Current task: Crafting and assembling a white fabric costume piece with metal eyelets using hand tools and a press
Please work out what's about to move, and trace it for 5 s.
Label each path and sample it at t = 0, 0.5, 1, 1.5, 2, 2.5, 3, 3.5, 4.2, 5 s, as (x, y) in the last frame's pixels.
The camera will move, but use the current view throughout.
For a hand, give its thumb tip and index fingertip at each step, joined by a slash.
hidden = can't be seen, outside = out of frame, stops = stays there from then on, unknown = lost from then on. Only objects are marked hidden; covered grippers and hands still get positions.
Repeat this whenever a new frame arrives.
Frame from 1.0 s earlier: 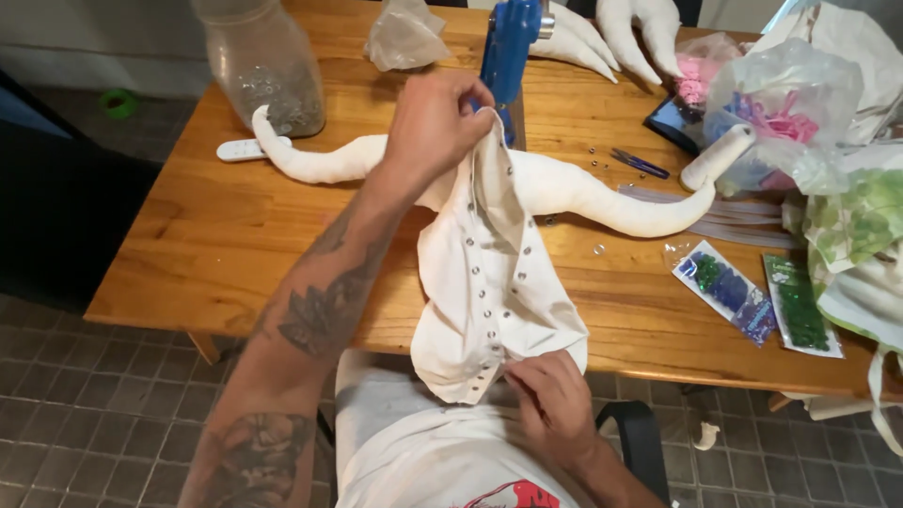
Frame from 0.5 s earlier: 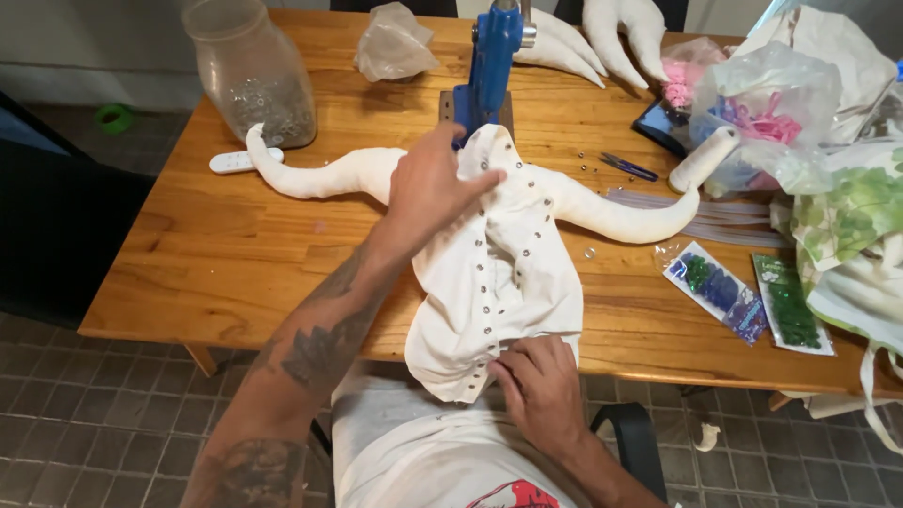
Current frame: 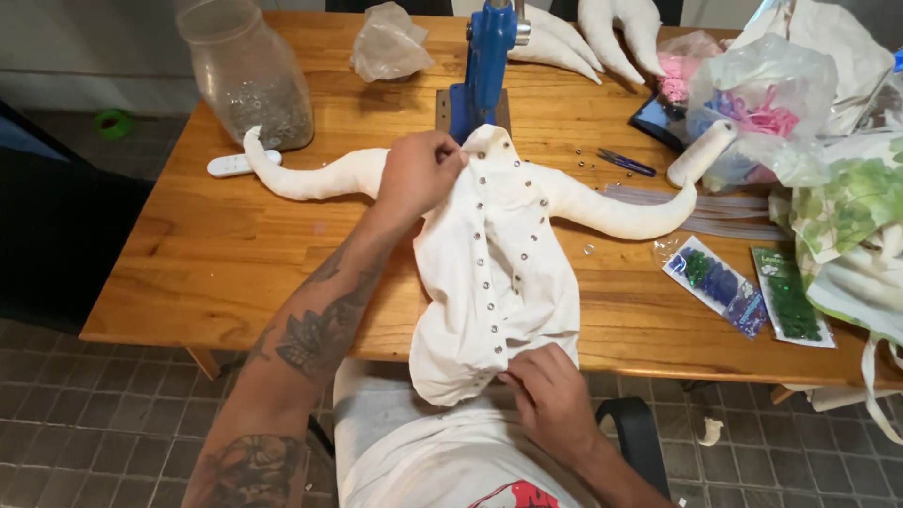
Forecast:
white fabric horned hood with eyelets: (491, 251) (497, 252) (481, 257) (491, 258) (487, 258) (482, 259) (482, 261) (474, 260) (470, 263) (465, 263)
left hand: (461, 156)/(461, 162) (450, 155)/(443, 138) (479, 193)/(457, 168) (473, 316)/(458, 314) (445, 408)/(448, 393) (448, 395)/(417, 420) (426, 312)/(411, 314) (391, 305)/(369, 293) (426, 202)/(423, 197) (396, 192)/(384, 184)
right hand: (505, 372)/(507, 371) (516, 393)/(529, 383) (554, 377)/(552, 361) (560, 397)/(566, 377) (552, 396)/(535, 388) (544, 405)/(538, 398) (546, 403)/(550, 414) (544, 425)/(573, 428) (500, 207)/(509, 191) (531, 199)/(539, 195)

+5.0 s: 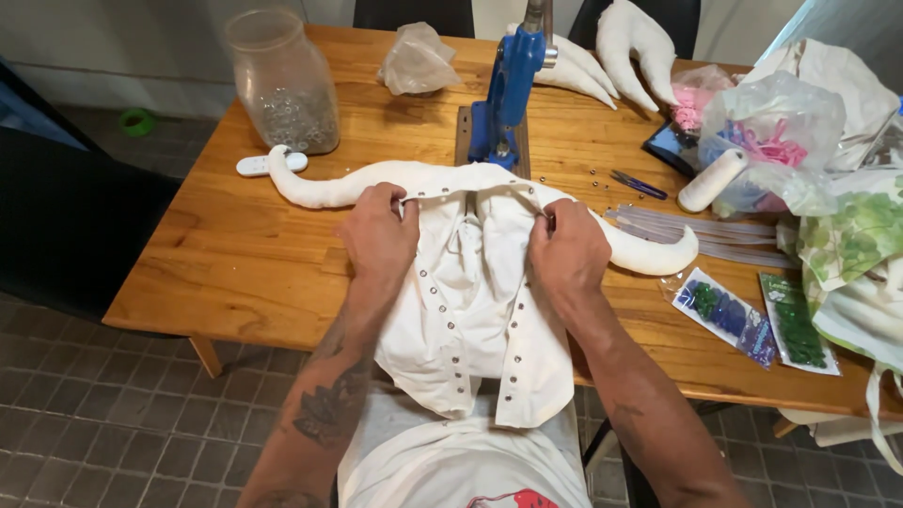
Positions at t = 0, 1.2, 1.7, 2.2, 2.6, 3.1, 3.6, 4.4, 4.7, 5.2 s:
left hand: (412, 204)/(401, 195) (422, 237)/(409, 247) (425, 219)/(401, 215) (433, 216)/(407, 190) (455, 162)/(454, 153) (419, 196)/(403, 205) (447, 315)/(426, 323) (432, 331)/(429, 329) (502, 349)/(505, 307) (433, 323)/(424, 309)
right hand: (540, 218)/(549, 213) (539, 240)/(548, 236) (520, 198)/(537, 179) (509, 176)/(524, 158) (519, 165)/(521, 158) (552, 213)/(549, 203) (498, 336)/(526, 320) (554, 346)/(550, 311) (507, 353)/(517, 316) (482, 365)/(474, 354)

